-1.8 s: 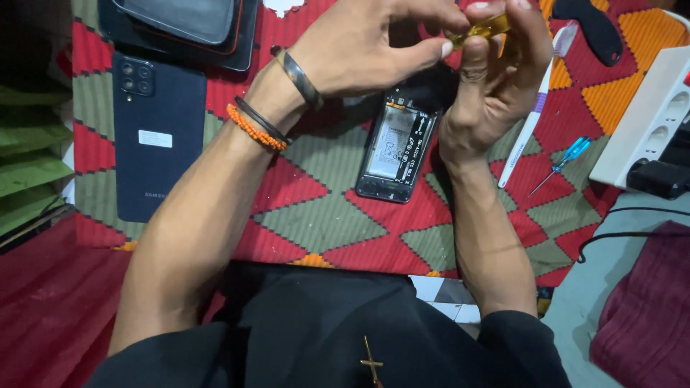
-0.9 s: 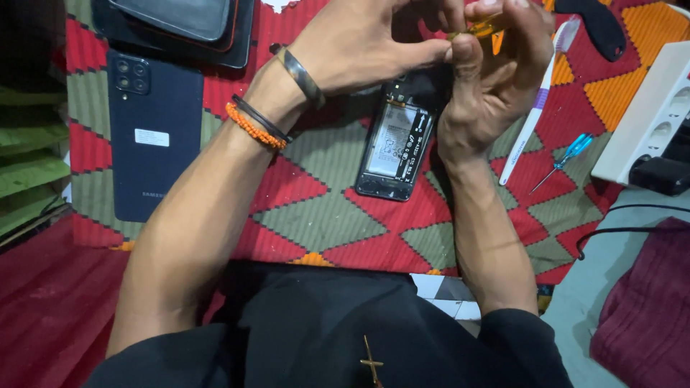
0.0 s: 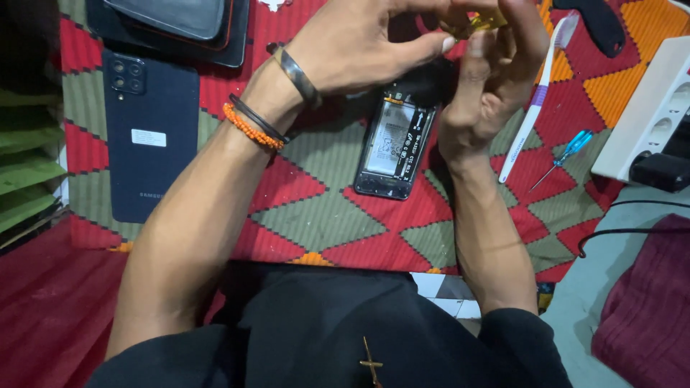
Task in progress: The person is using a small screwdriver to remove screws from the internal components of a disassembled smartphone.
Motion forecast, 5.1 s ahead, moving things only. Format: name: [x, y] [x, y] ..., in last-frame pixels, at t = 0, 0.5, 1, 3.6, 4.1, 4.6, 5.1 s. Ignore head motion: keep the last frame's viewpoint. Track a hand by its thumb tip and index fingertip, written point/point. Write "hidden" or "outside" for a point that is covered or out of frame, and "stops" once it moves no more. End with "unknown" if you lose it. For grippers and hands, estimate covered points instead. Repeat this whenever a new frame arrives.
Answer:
yellow-handled screwdriver: [472, 25] [476, 22] [474, 27] [471, 31] [485, 34] [502, 38] [481, 33]
left hand: [451, 39]/[459, 21] [447, 35]/[460, 21] [449, 36]/[457, 15] [403, 14]/[382, 22] [412, 48]/[409, 43] [412, 44]/[410, 37] [399, 41]/[402, 37]
right hand: [480, 42]/[513, 4] [485, 41]/outside [482, 46]/[520, 4] [485, 30]/[525, 6] [514, 38]/[547, 9] [535, 39]/[572, 13] [506, 31]/[536, 6]

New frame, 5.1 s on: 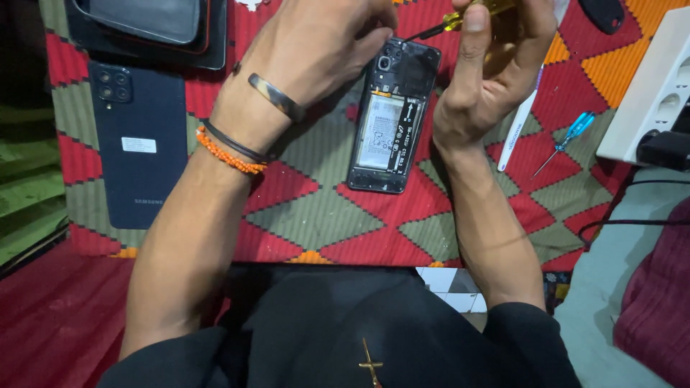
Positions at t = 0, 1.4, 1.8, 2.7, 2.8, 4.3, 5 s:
yellow-handled screwdriver: [457, 19] [444, 24] [455, 25] [461, 20] [466, 15] [433, 11] [425, 12]
left hand: [380, 35]/[382, 30] [381, 34]/[380, 33] [379, 35]/[381, 32] [387, 29]/[383, 28] [383, 33]/[383, 32] [361, 44]/[366, 29] [362, 45]/[366, 29]
right hand: [483, 16]/outside [446, 33]/[471, 6] [447, 25]/outside [447, 16]/outside [457, 22]/outside [434, 19]/outside [434, 11]/outside

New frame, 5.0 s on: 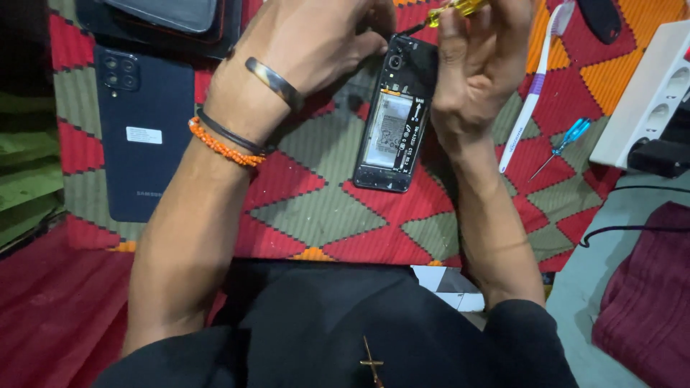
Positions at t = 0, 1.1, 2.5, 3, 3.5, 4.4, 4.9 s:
right hand: [455, 11]/outside [463, 17]/outside [458, 20]/outside [467, 22]/outside [462, 23]/outside [456, 12]/outside [465, 13]/outside

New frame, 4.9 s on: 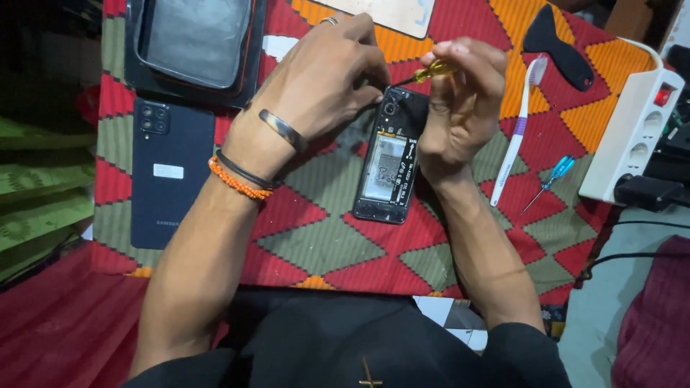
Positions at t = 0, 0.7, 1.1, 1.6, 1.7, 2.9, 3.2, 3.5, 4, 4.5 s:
right hand: [443, 74]/[456, 50] [436, 75]/[453, 53] [448, 72]/[475, 41] [448, 83]/[457, 47] [433, 81]/[450, 62] [438, 77]/[460, 52] [440, 77]/[460, 51] [448, 80]/[463, 46] [443, 74]/[476, 45] [448, 77]/[464, 45]

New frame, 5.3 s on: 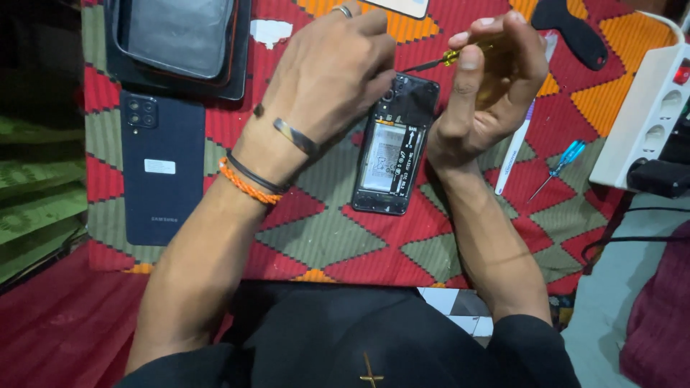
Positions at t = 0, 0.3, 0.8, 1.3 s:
yellow-handled screwdriver: [452, 56] [455, 58] [446, 97] [424, 100]
left hand: [391, 68]/[371, 71] [384, 55]/[387, 62] [384, 60]/[381, 57] [362, 137]/[374, 72]
right hand: [478, 54]/[511, 21] [481, 55]/[517, 24] [471, 88]/[505, 67] [438, 97]/[466, 80]

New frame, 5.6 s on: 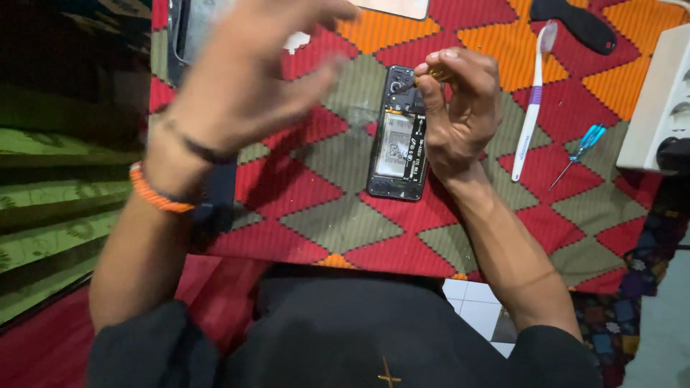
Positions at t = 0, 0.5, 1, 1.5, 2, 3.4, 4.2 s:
yellow-handled screwdriver: [429, 77] [422, 71] [418, 67] [408, 70] [410, 73] [414, 70] [414, 80]
left hand: [340, 56]/[352, 17] [373, 140]/[389, 57] [375, 142]/[386, 59] [376, 144]/[386, 60] [376, 141]/[385, 57] [378, 141]/[387, 59] [377, 144]/[391, 59]
right hand: [428, 79]/[445, 60] [420, 75]/[436, 56] [411, 64]/[424, 42] [416, 74]/[417, 56] [410, 69]/[421, 58] [423, 70]/[427, 57] [425, 91]/[423, 63]

